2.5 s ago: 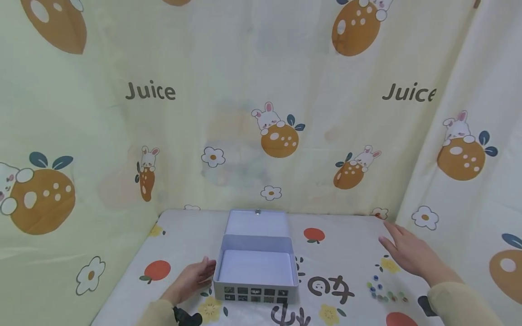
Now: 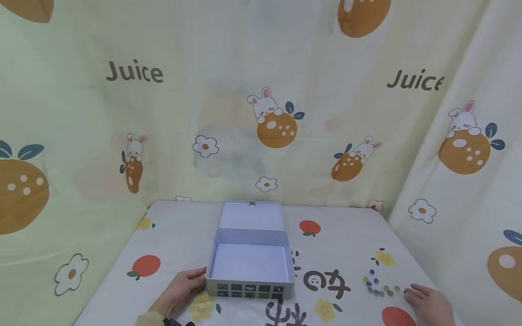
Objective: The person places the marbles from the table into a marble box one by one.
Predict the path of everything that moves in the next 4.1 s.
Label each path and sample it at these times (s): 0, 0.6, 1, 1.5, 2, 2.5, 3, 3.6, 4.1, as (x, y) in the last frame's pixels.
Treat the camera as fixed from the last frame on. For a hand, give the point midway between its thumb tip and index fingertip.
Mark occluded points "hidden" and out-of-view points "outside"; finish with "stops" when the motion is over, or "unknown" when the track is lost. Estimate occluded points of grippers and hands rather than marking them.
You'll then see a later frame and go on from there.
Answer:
brownish glass marble: (404, 294) (409, 293) (374, 270) (280, 240) (262, 268) hidden hidden hidden hidden

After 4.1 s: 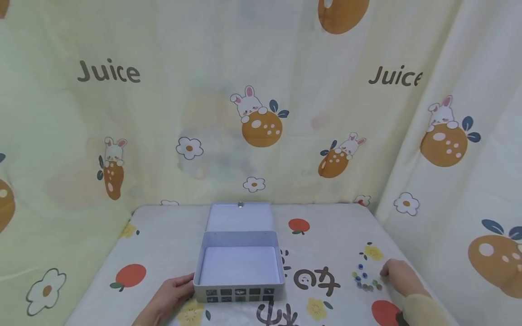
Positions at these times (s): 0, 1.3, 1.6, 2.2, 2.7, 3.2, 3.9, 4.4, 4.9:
dark green glass marble: (383, 277) (267, 242) (257, 257) hidden hidden hidden hidden hidden hidden
gray-green glass marble: (379, 287) (379, 287) (379, 287) (379, 287) (379, 287) (379, 287) (379, 286) (369, 270) (289, 243)
right hand: (386, 273) (276, 239) (270, 238) (290, 238) (356, 253) (382, 276) (382, 282) (372, 263) (299, 237)

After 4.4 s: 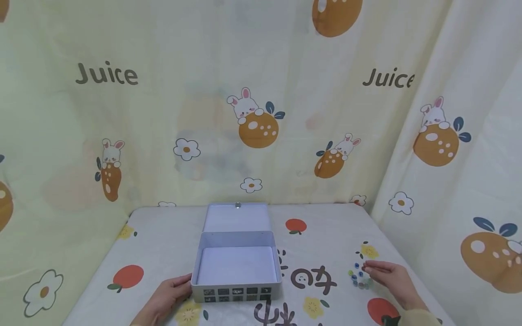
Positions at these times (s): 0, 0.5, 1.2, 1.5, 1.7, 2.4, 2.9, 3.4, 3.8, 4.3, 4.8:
gray-green glass marble: (364, 268) (285, 242) (236, 277) (236, 277) (236, 277) hidden hidden hidden hidden hidden hidden
light green glass marble: (371, 281) (371, 281) (371, 281) (371, 281) (371, 281) (371, 281) (370, 279) (374, 278) (376, 275) (300, 249) (262, 245)
right hand: (368, 262) (296, 236) (267, 234) (282, 239) (309, 243) (378, 276) (375, 278) (378, 277) (378, 271) (308, 244) (271, 240)

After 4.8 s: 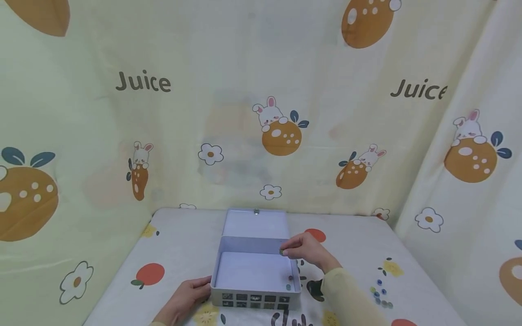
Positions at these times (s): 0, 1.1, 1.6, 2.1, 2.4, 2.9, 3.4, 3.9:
blue glass marble: (383, 292) (383, 292) (383, 292) (384, 289) (383, 288) (380, 280) (335, 253) (278, 245)
right hand: (290, 248) (357, 266) (392, 288) (389, 286) (388, 285) (383, 277) (341, 250) (289, 242)

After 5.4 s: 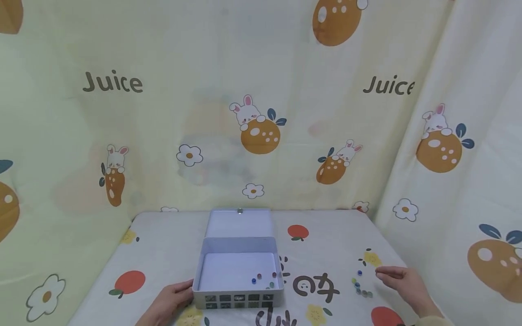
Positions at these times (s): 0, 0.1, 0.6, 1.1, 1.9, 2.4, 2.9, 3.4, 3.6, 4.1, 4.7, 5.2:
gray-green glass marble: (369, 294) (369, 294) (369, 294) (369, 294) (350, 267) (268, 245) (206, 278) stops
right hand: (378, 269) (378, 274) (373, 287) (373, 290) (355, 262) (283, 240) (268, 238) (297, 237) (329, 243) (369, 273) (367, 287) (369, 282)

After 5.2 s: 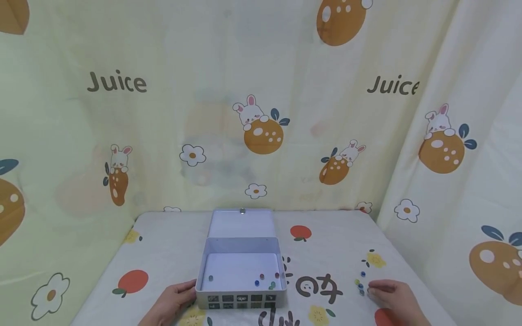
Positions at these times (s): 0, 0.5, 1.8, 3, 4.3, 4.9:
gray glass marble: (369, 290) (332, 267) (212, 258) (212, 258) hidden hidden
dark blue glass marble: (363, 273) (363, 273) (363, 273) (363, 273) (355, 266) (323, 253)
right hand: (372, 284) (338, 260) (283, 243) (369, 260) (358, 261) (328, 247)

